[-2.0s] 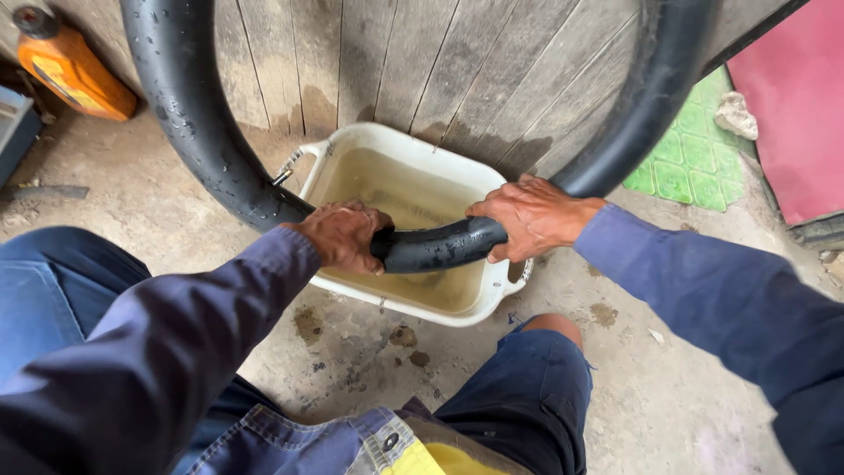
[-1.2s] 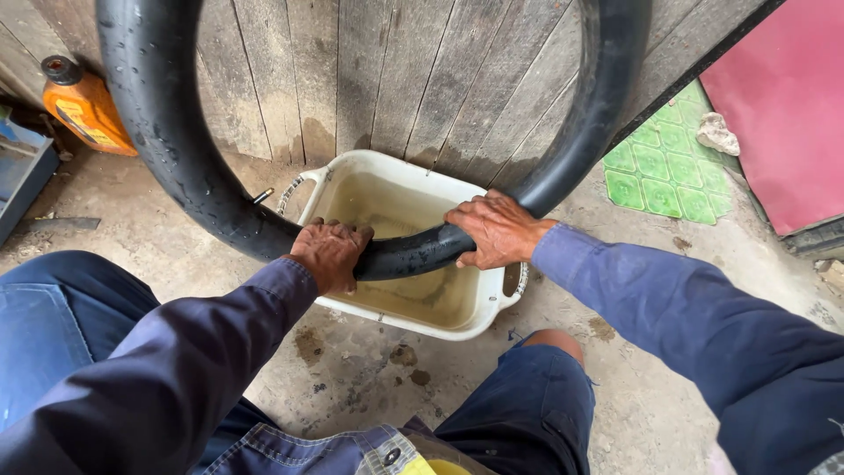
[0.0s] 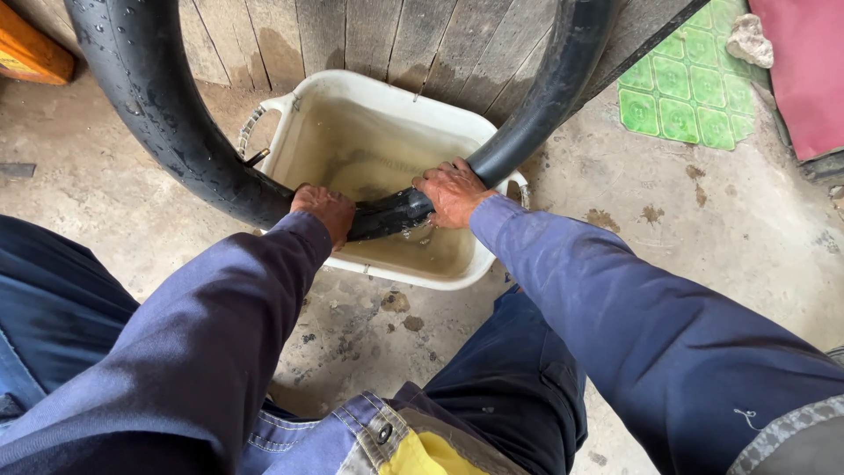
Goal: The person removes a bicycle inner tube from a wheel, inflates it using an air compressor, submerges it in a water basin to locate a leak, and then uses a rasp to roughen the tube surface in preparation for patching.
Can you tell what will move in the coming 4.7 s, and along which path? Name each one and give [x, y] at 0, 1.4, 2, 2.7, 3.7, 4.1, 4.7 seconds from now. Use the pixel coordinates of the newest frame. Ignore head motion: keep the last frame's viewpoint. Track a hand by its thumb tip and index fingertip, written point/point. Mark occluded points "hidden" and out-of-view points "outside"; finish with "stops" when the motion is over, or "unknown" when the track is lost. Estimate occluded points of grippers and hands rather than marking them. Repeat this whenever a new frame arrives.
inflated black inner tube: [343, 53] [343, 37] [411, 10] outside [43, 11] outside [6, 29]
left hand: [335, 234]/[339, 209] [339, 223]/[337, 209] [344, 227]/[341, 172] [167, 12]/outside unknown
right hand: [435, 224]/[418, 187] [436, 224]/[417, 184] [455, 230]/[446, 184] [465, 218]/[459, 168] [245, 189]/[250, 189] [405, 209]/[404, 212] [480, 113]/[462, 117]

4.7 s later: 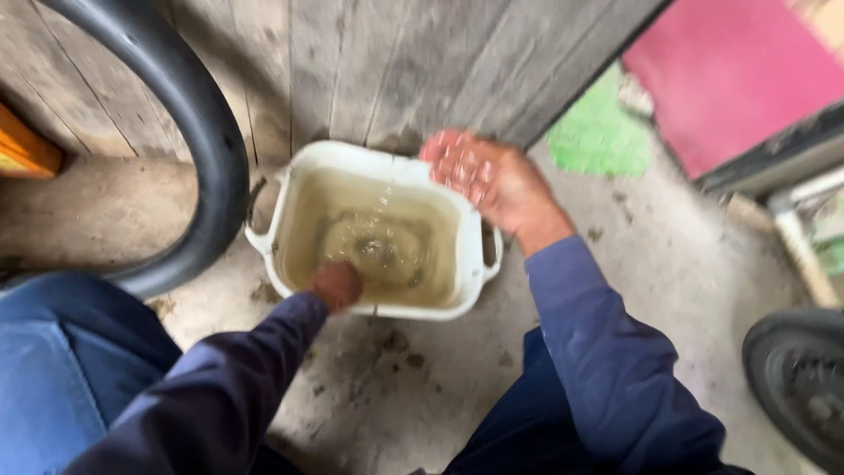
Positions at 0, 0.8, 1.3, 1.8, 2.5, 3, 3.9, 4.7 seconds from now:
left hand: [358, 277]/[352, 279] [493, 154]/[463, 128] outside outside outside outside outside outside
right hand: [461, 160]/[446, 165] [655, 60]/[621, 100] outside outside outside outside outside outside

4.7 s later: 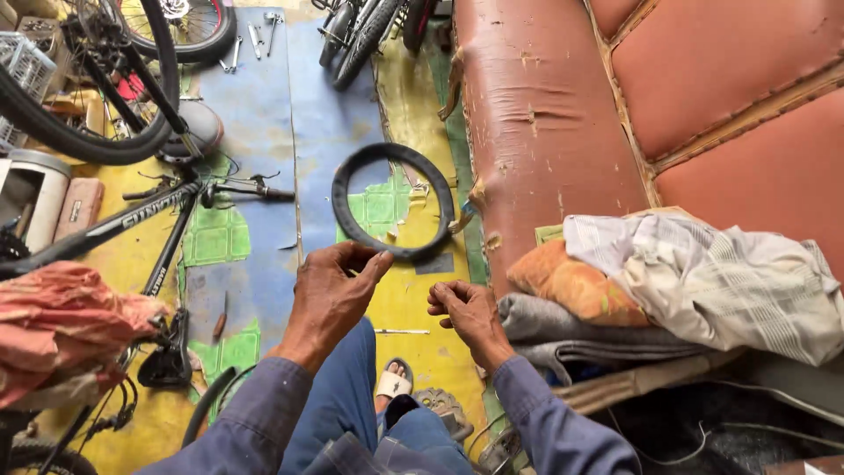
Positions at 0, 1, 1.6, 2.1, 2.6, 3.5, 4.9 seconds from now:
deflated black inner tube with orange stripe: [392, 202] [392, 202] [392, 202] [398, 202] [369, 168] outside outside
left hand: [385, 256]/[376, 259] [383, 120]/[378, 131] [385, 185]/[380, 193] [384, 183]/[379, 191] [386, 173]/[382, 179] outside outside
right hand: [437, 286]/[431, 296] [410, 215]/[417, 217] [426, 259]/[424, 257] [423, 267]/[419, 258] [372, 199]/[377, 197] outside outside

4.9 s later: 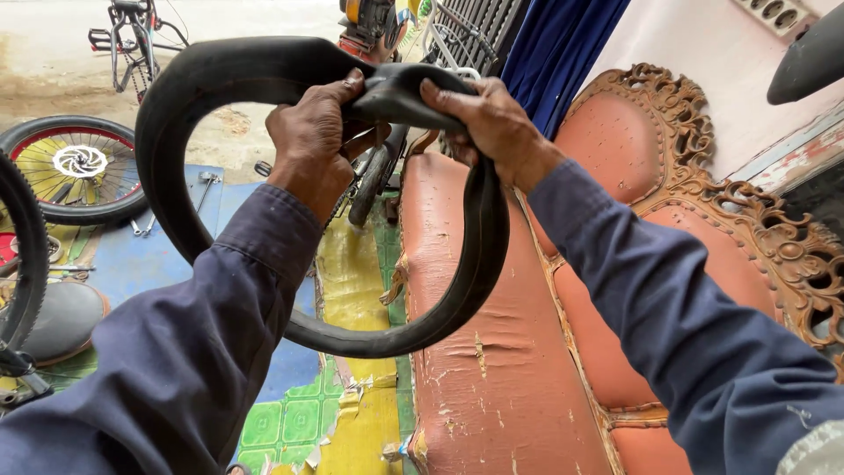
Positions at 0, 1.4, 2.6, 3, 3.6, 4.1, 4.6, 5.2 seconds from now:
deflated black inner tube with orange stripe: [323, 195] [327, 202] [330, 346] [364, 323] [370, 257] [398, 294] [430, 378] outside
left hand: [349, 78]/[354, 83] [438, 150]/[439, 155] [386, 199]/[387, 208] [392, 231]/[387, 239] [436, 223]/[424, 220] [446, 251]/[429, 259] [485, 355]/[476, 336] [510, 467]/[509, 453]
right hand: [422, 90]/[426, 117] [481, 233]/[470, 227] [453, 259]/[427, 259] [502, 305]/[483, 292] outside outside outside outside

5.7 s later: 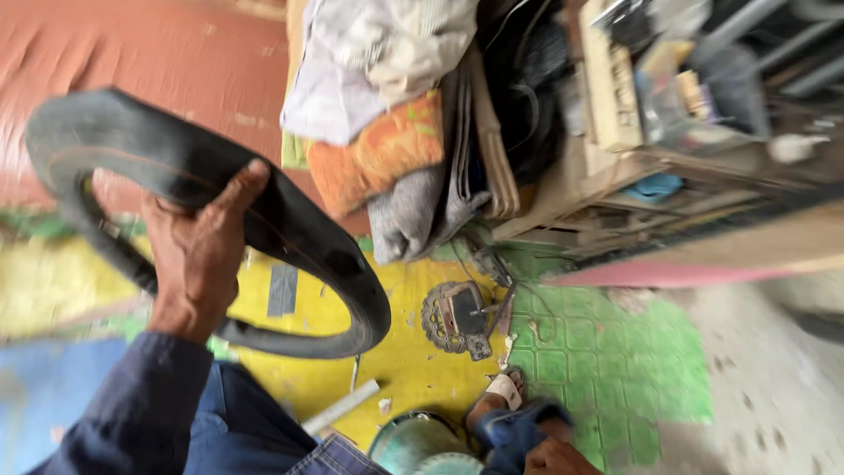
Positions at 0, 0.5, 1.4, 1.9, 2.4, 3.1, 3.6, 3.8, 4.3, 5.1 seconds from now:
deflated black inner tube with orange stripe: [208, 224] [364, 283] [387, 339] [414, 352] [455, 366] [403, 386] [363, 379] [354, 368] [355, 337] [284, 320]
left hand: [253, 182]/[235, 178] [336, 251]/[332, 243] [380, 309]/[370, 306] [409, 290]/[408, 292] [477, 291]/[476, 290] [398, 326]/[379, 328] [354, 332]/[347, 334] [348, 324]/[340, 328] [320, 298]/[326, 304] [266, 283]/[269, 290]
right hand: [524, 449]/[530, 457] [528, 393]/[535, 398] [551, 334]/[533, 339] [618, 406]/[608, 399] outside/[637, 465] [467, 383]/[465, 354] [489, 351]/[494, 322] [572, 357]/[615, 348] [599, 427]/[608, 407] [377, 368]/[368, 351]

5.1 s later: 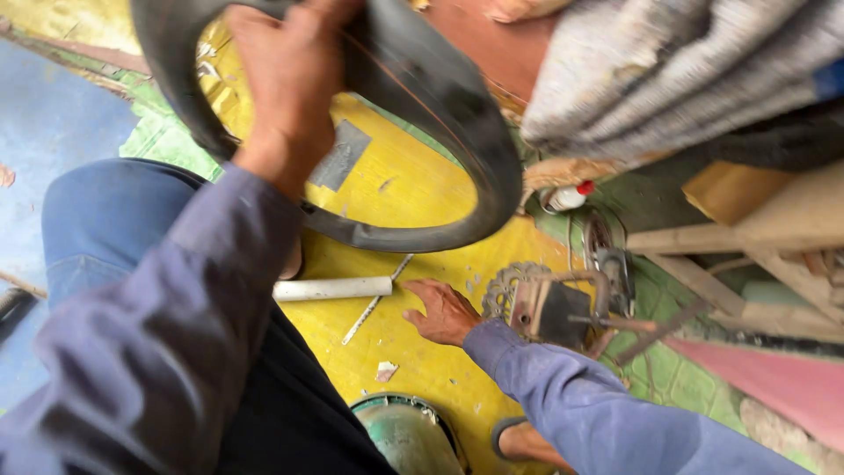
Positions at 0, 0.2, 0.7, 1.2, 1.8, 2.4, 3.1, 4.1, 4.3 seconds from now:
deflated black inner tube with orange stripe: [330, 106] [335, 104] [319, 91] [330, 83] [358, 93] [367, 96] [520, 205] [699, 459] [689, 443]
short white PVC pipe: [332, 288] [332, 288] [332, 288] hidden hidden [392, 309] outside [780, 379] [745, 360]
thin white hacksaw blade: [374, 302] [374, 302] hidden hidden hidden hidden outside outside outside
left hand: outside/[338, 15] [401, 20]/[392, 16] [393, 94]/[392, 73] [372, 35]/[374, 45] [402, 44]/[403, 58] [415, 37]/[410, 57] [688, 95]/[664, 86] [828, 378]/[818, 364] [804, 357]/[789, 346]
right hand: [408, 316]/[407, 286] [391, 288]/[387, 265] [391, 310]/[384, 292] [385, 303]/[376, 287] [396, 303]/[387, 285] [408, 324]/[407, 316] outside outside/[720, 447] outside/[710, 466]

